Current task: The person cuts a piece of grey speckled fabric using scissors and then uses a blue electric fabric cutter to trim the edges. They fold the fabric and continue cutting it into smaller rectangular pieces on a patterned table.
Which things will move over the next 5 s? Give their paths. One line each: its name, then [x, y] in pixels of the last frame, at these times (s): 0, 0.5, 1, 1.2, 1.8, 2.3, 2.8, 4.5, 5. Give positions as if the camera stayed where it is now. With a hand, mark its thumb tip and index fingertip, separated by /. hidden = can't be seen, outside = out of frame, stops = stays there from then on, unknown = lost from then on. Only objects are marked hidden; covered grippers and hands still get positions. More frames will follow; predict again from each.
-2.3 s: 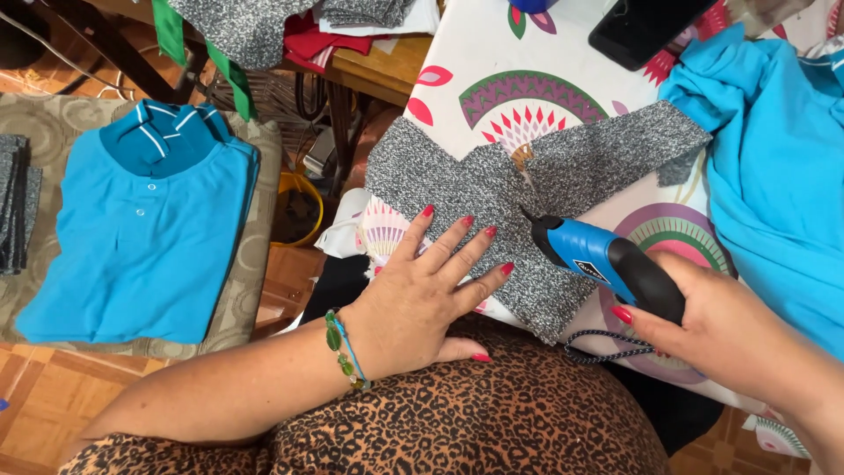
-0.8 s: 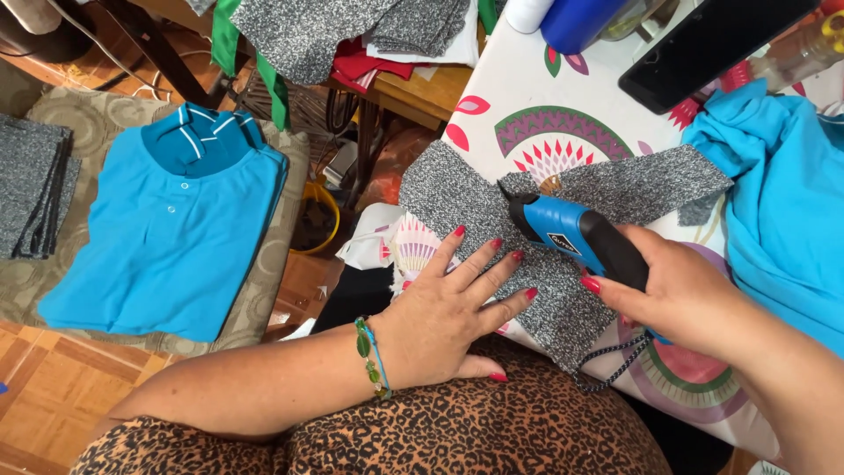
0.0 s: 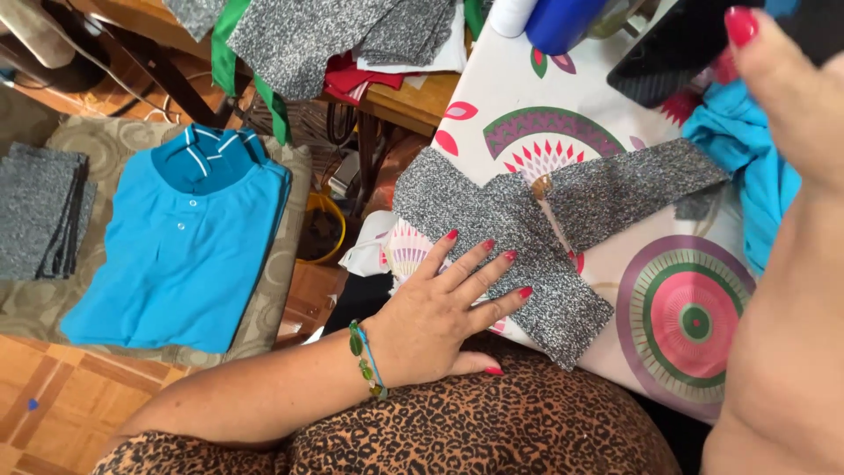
blue electric fabric cutter: [804, 20] [542, 78] [544, 90] stops
grey speckled fabric strip: [501, 251] [496, 256] [496, 256] [496, 256] [496, 256] [501, 251] [541, 272] [224, 241] [16, 179]
grey speckled fabric strip: hidden hidden hidden hidden hidden hidden [553, 288] [539, 156] [539, 156]
small grey fabric scrap: [512, 198] [528, 195] [306, 179] hidden hidden hidden hidden hidden hidden
left hand: [501, 373]/[524, 297] [537, 207]/[511, 178] [318, 188]/[307, 169] [330, 265]/[336, 277] [337, 232]/[318, 234] [401, 183]/[400, 163] [512, 283]/[514, 260] [187, 225]/[178, 218] [2, 200]/outside
right hand: [746, 54]/[741, 11] [548, 121]/[573, 60] [543, 263]/[539, 207] [528, 284]/[523, 221] [528, 286]/[524, 225] [571, 302]/[579, 255] [604, 313]/[614, 254] unknown

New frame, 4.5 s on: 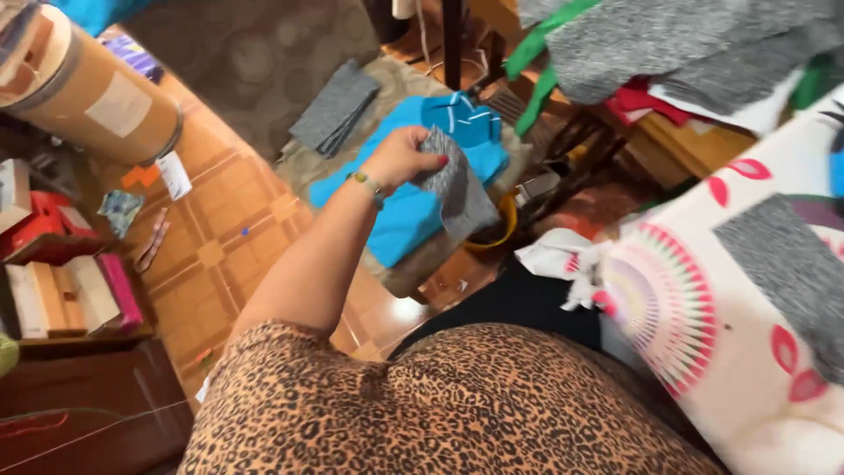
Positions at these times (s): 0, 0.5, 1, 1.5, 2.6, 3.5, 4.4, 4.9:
grey speckled fabric strip: [458, 187] [341, 85] hidden hidden hidden hidden hidden hidden
grey speckled fabric strip: [798, 270] [798, 270] [798, 270] [751, 304] [813, 297] [834, 308] stops
grey speckled fabric strip: outside outside outside outside outside outside [764, 392] [765, 400]
left hand: [450, 161]/[444, 154] [329, 94]/[311, 95] [380, 146]/[370, 131] [743, 341]/[797, 276] outside outside [741, 318]/[723, 312] [704, 330]/[745, 304]

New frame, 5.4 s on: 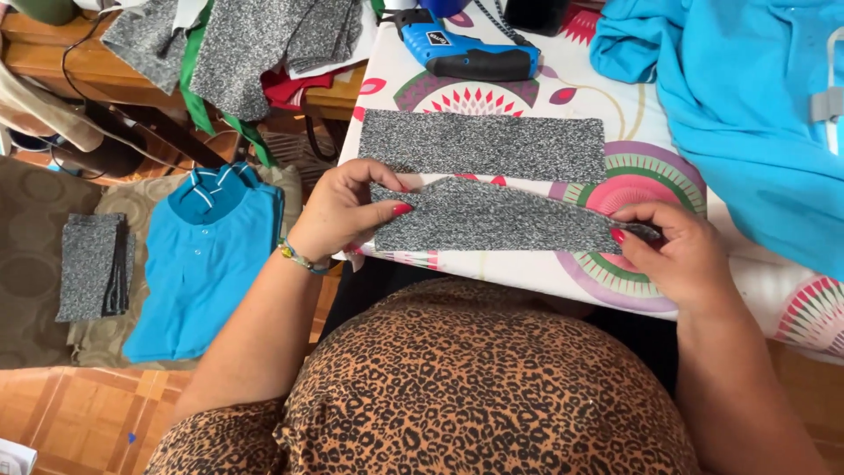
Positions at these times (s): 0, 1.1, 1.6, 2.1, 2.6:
grey speckled fabric strip: [501, 219] [502, 226] [509, 227] [494, 237] [397, 285]
left hand: [403, 205]/[394, 196] [393, 220]/[390, 239] [409, 254]/[423, 245] [407, 267]/[429, 239] [365, 287]/[369, 272]
right hand: [621, 238]/[618, 219] [626, 239]/[605, 239] [625, 241]/[609, 243] [615, 242]/[605, 228] [470, 282]/[437, 258]

